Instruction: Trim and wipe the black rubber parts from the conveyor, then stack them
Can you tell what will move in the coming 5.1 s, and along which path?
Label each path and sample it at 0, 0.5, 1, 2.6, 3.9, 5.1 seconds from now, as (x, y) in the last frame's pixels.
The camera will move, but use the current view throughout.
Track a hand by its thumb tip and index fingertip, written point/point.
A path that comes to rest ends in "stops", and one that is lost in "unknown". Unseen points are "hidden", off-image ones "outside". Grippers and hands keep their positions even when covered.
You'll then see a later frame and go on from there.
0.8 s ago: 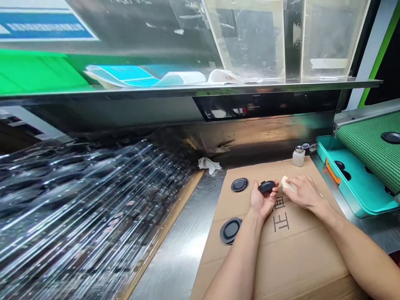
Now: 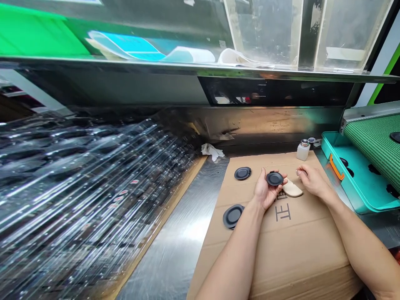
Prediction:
black round rubber part: (274, 178) (280, 183) (288, 190) hidden (290, 187) (277, 178)
small twisted white cloth: hidden hidden hidden hidden (291, 179) (293, 187)
left hand: (266, 168)/(277, 171) (275, 168)/(289, 180) (286, 171)/(291, 194) unknown
right hand: (299, 172)/(296, 173) (292, 177)/(288, 178) (293, 181)/(293, 187) (285, 180)/(280, 180) (293, 180)/(292, 184) (290, 178)/(287, 182)

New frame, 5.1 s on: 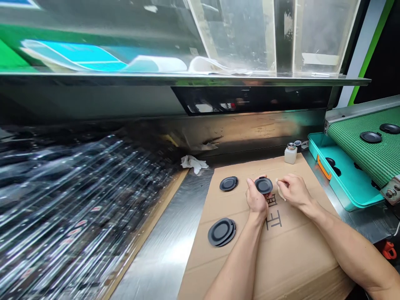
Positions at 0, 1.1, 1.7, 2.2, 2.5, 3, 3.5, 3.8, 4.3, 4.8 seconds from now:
black round rubber part: (264, 185) (258, 186) (260, 182) (264, 184) (258, 182) (256, 182) (267, 181) (266, 181) (271, 190) (225, 180)
small twisted white cloth: (281, 193) (279, 193) (317, 193) stops
left hand: (248, 177)/(265, 177) (243, 178)/(266, 178) (251, 176)/(260, 171) (257, 179)/(266, 176) (250, 181)/(256, 173) (247, 179)/(254, 177) (278, 186)/(258, 171) (277, 186)/(258, 170) (271, 183)/(267, 184) (235, 189)/(231, 166)
right hand: (278, 183)/(275, 187) (280, 192)/(279, 197) (280, 184)/(281, 180) (283, 182)/(285, 179) (284, 185)/(286, 182) stops

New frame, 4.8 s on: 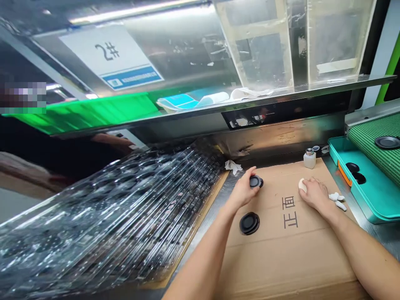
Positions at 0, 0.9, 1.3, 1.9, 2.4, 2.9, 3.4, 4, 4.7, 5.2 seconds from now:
black round rubber part: (388, 142) (388, 142) (396, 144) (288, 190) (287, 186) (290, 186) stops
cream half-round sponge: (302, 185) (301, 184) (302, 183) (303, 180) (292, 177) (298, 175) (299, 186) (298, 178) (298, 177) (291, 194)
right hand: (303, 189)/(305, 186) (297, 192)/(300, 188) (296, 193)/(297, 190) (300, 184)/(301, 180) (287, 185)/(288, 180) (295, 182)/(297, 173) (298, 186)/(297, 182) (295, 183)/(295, 175) (297, 180)/(299, 174) (293, 188)/(291, 185)

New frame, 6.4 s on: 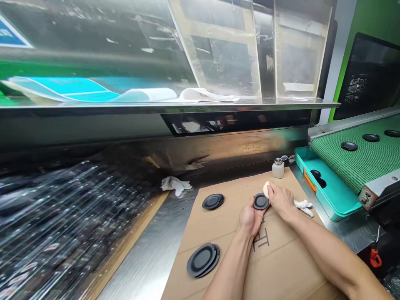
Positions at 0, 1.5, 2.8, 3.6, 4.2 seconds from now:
cream half-round sponge: (267, 189) (275, 187) (275, 190) (280, 191) hidden
small twisted white cloth: (304, 207) hidden hidden hidden (262, 194)
left hand: (254, 195)/(262, 188) (262, 189)/(273, 205) (252, 193)/(265, 193) (257, 193)/(265, 186) (259, 194)/(266, 187)
right hand: (267, 192)/(267, 189) (270, 197)/(273, 201) (275, 187)/(272, 190) (262, 201)/(257, 205) (266, 199)/(261, 201)

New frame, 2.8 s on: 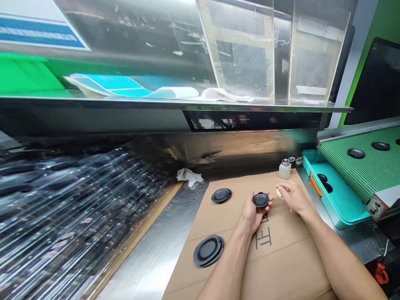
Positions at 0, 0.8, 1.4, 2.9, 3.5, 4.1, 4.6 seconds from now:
black round rubber part: (261, 200) (266, 196) (269, 200) (263, 196) (257, 197) (256, 197) (268, 205)
cream half-round sponge: (279, 192) (285, 193) hidden (256, 202) (281, 191) stops
small twisted white cloth: hidden hidden (268, 194) (266, 235) (266, 235) (269, 219) (268, 195)
left hand: (257, 192)/(269, 194) (262, 193)/(271, 187) (264, 194)/(271, 188) (258, 193)/(263, 188) (249, 193)/(258, 188) (249, 192)/(258, 188) (266, 192)/(272, 200)
right hand: (280, 188)/(276, 191) (266, 202)/(261, 204) (271, 200)/(265, 201) (262, 206)/(260, 201) (283, 194)/(284, 192) (272, 218)/(274, 216) (271, 197)/(267, 196)

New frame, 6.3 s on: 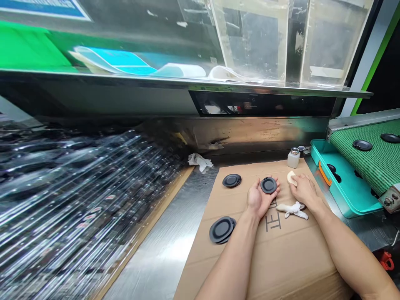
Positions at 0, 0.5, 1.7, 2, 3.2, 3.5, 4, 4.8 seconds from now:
black round rubber part: (269, 185) (276, 183) (265, 211) (224, 226) (225, 222) stops
black round rubber part: (362, 145) (362, 145) (362, 145) (362, 145) (365, 147) (304, 173) (267, 186) (268, 183)
cream half-round sponge: (292, 178) (291, 179) (292, 179) (293, 179) (301, 177) (302, 177) (275, 185) (272, 184)
left hand: (261, 179)/(271, 176) (284, 189)/(271, 170) (269, 217)/(263, 195) (232, 228)/(221, 211) (362, 148)/(353, 144) (294, 168)/(291, 163) (263, 175)/(275, 177) (268, 176)/(275, 171)
right hand: (291, 184)/(291, 181) (291, 184)/(291, 181) (291, 183)/(291, 179) (291, 184)/(291, 181) (289, 186)/(287, 178) (289, 185)/(288, 183) (270, 195)/(268, 185) (273, 189)/(271, 181)

